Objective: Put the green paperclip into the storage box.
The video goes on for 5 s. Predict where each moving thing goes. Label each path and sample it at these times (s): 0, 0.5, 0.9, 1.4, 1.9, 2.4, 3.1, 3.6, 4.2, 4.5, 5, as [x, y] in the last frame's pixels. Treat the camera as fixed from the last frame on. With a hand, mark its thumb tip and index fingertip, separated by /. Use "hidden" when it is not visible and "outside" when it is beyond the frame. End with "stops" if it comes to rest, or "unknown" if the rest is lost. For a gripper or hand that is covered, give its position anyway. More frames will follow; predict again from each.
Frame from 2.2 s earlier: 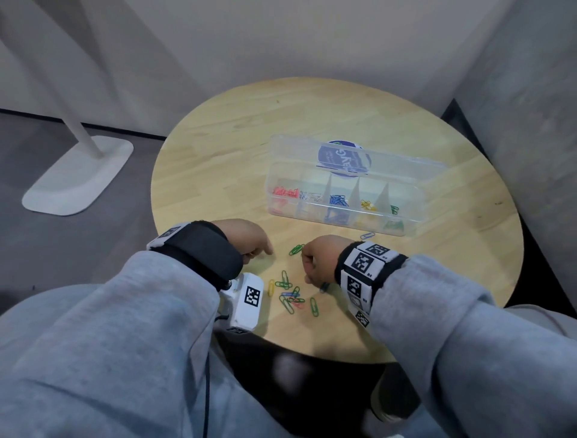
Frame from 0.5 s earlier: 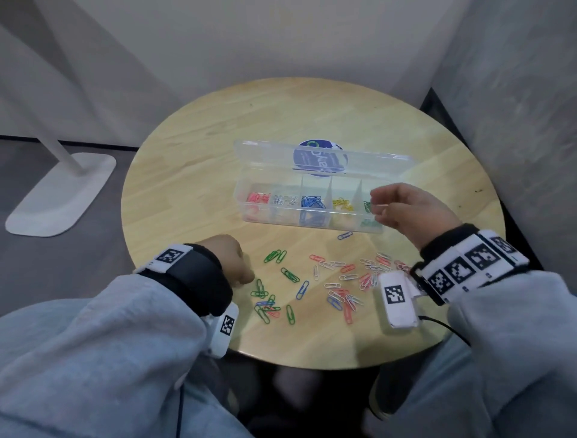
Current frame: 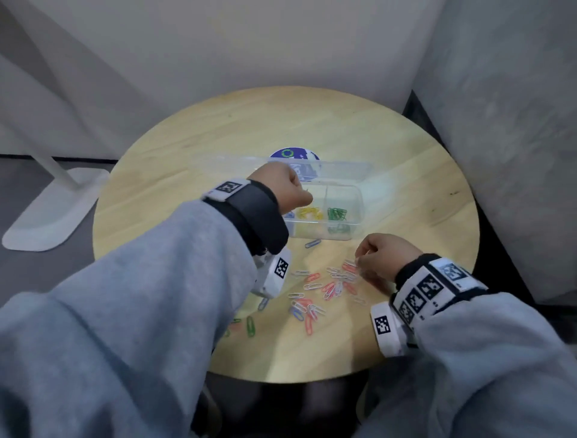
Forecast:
left hand: [303, 196]/[297, 199] [322, 205]/[322, 201] [289, 275]/[291, 256] [286, 276]/[290, 260] [276, 275]/[281, 277] [280, 252]/[302, 250] [335, 298]/[326, 285] [323, 284]/[323, 290] [307, 263]/[309, 263] [307, 271]/[305, 271] [296, 253]/[306, 251]
right hand: [362, 261]/[357, 261] [385, 260]/[377, 254] [380, 279]/[389, 275] [392, 275]/[390, 265] [373, 283]/[372, 273] [373, 279]/[376, 275] [359, 290]/[373, 285] [364, 281]/[367, 286] [375, 256]/[372, 259] [368, 272]/[367, 274] [369, 289]/[368, 289]

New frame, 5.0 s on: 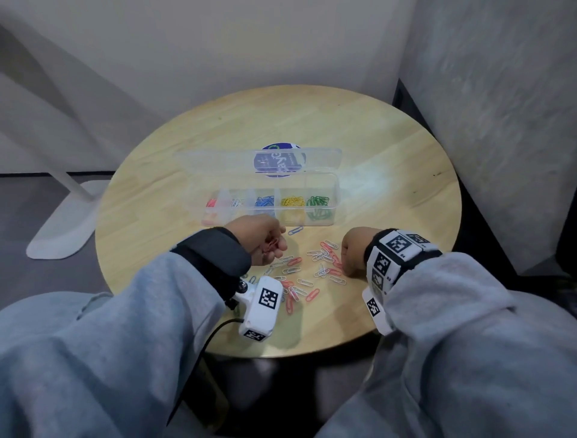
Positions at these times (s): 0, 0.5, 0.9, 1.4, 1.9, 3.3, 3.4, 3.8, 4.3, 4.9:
bunch of red paperclips: [271, 244] hidden hidden hidden hidden hidden hidden hidden hidden [255, 238]
left hand: [274, 237]/[282, 234] [298, 261]/[294, 256] [289, 255]/[289, 258] [281, 261]/[282, 247] [293, 300]/[288, 280] [292, 289]/[287, 283] [287, 290]/[286, 283] [291, 293]/[287, 282] [283, 284]/[278, 281] [260, 231]/[273, 229]
right hand: [350, 269]/[350, 269] [345, 224]/[345, 212] [345, 227]/[341, 221] [351, 258]/[323, 241] [342, 260]/[328, 250] [336, 259]/[323, 250] [338, 260]/[325, 254] [336, 256]/[335, 256] [335, 234]/[338, 237] [345, 222]/[342, 226]

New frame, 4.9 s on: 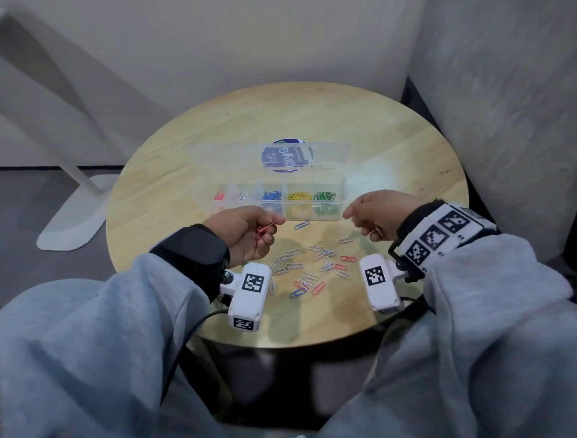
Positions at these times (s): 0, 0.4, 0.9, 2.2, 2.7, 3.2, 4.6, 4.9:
bunch of red paperclips: [263, 230] [273, 258] [275, 232] hidden hidden hidden hidden [288, 251]
bunch of red paperclips: hidden hidden [354, 222] hidden hidden hidden hidden [361, 238]
left hand: [267, 224]/[281, 222] [291, 249]/[297, 256] [273, 209]/[294, 218] [303, 286]/[303, 277] [305, 291]/[304, 281] [296, 278]/[296, 279] [293, 243]/[287, 236] [296, 239]/[304, 239]
right hand: [352, 217]/[348, 220] [352, 246]/[363, 252] [348, 211]/[336, 214] [359, 260]/[358, 258] [356, 257]/[339, 249] [347, 265]/[348, 264] [346, 245]/[350, 242] [354, 229]/[341, 232]

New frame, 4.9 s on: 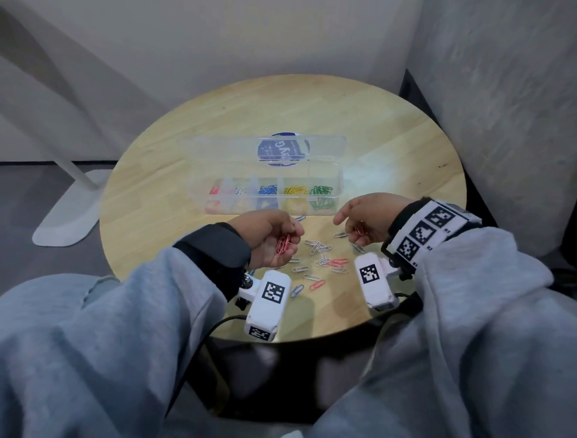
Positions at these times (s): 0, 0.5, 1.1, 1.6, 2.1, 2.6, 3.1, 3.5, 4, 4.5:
bunch of red paperclips: [283, 245] hidden hidden hidden [206, 209] hidden hidden hidden hidden [166, 176]
bunch of red paperclips: [358, 232] hidden hidden hidden [319, 210] hidden hidden hidden [306, 212] [225, 173]
left hand: [291, 233]/[300, 233] [321, 285]/[311, 279] [310, 284]/[305, 285] [252, 189]/[245, 183] [206, 200]/[210, 200] [234, 277]/[217, 271] [229, 299]/[229, 290] [226, 290]/[230, 284] [211, 210]/[207, 210] [172, 159]/[169, 161]
right hand: [350, 223]/[337, 226] [339, 259]/[349, 259] [340, 261]/[344, 263] [322, 218]/[326, 210] [314, 200]/[306, 198] [278, 218]/[282, 220] [282, 213]/[286, 218] [285, 212]/[287, 218] [294, 193]/[286, 202] [234, 173]/[213, 166]

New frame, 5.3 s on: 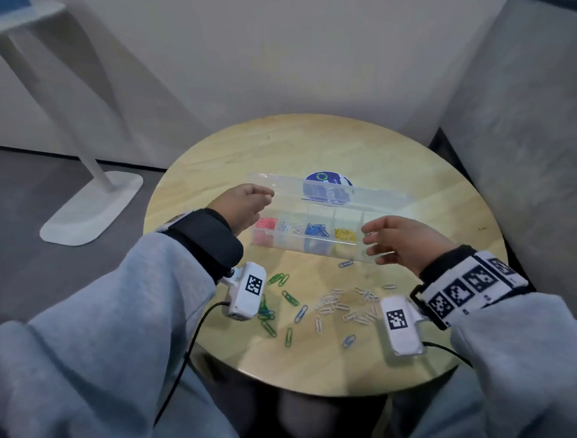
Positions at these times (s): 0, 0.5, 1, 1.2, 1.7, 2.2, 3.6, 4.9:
blue paperclip: [345, 264] [345, 264] [345, 264] hidden hidden hidden [362, 270] [330, 218]
blue paperclip: [266, 316] [266, 316] [266, 316] [266, 316] [266, 316] [266, 316] [287, 281] hidden
left hand: [270, 198]/[277, 195] [258, 207]/[269, 201] [305, 262]/[300, 262] [301, 259]/[299, 261] [280, 215]/[279, 221] [264, 230]/[261, 229] [284, 272]/[285, 270] [306, 291]/[305, 290]
right hand: [370, 239]/[363, 234] [360, 267]/[355, 267] [357, 280]/[342, 262] [356, 286]/[340, 272] [363, 284]/[359, 279] [367, 281]/[365, 286] [361, 279]/[364, 271] [349, 228]/[336, 204]

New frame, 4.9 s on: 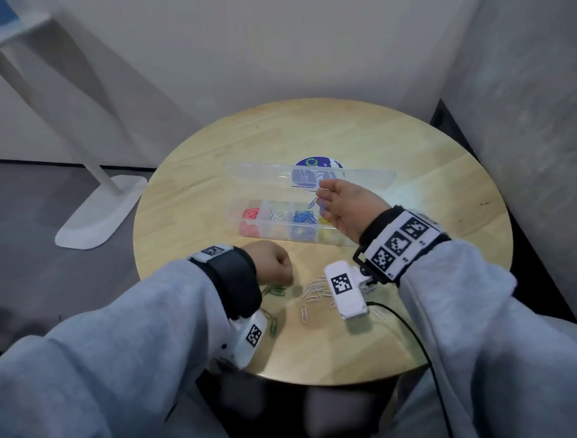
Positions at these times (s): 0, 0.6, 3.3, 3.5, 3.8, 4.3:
left hand: [289, 280]/[287, 279] [310, 192]/[311, 189] unknown
right hand: [330, 212]/[318, 188] [385, 240]/[367, 232] unknown

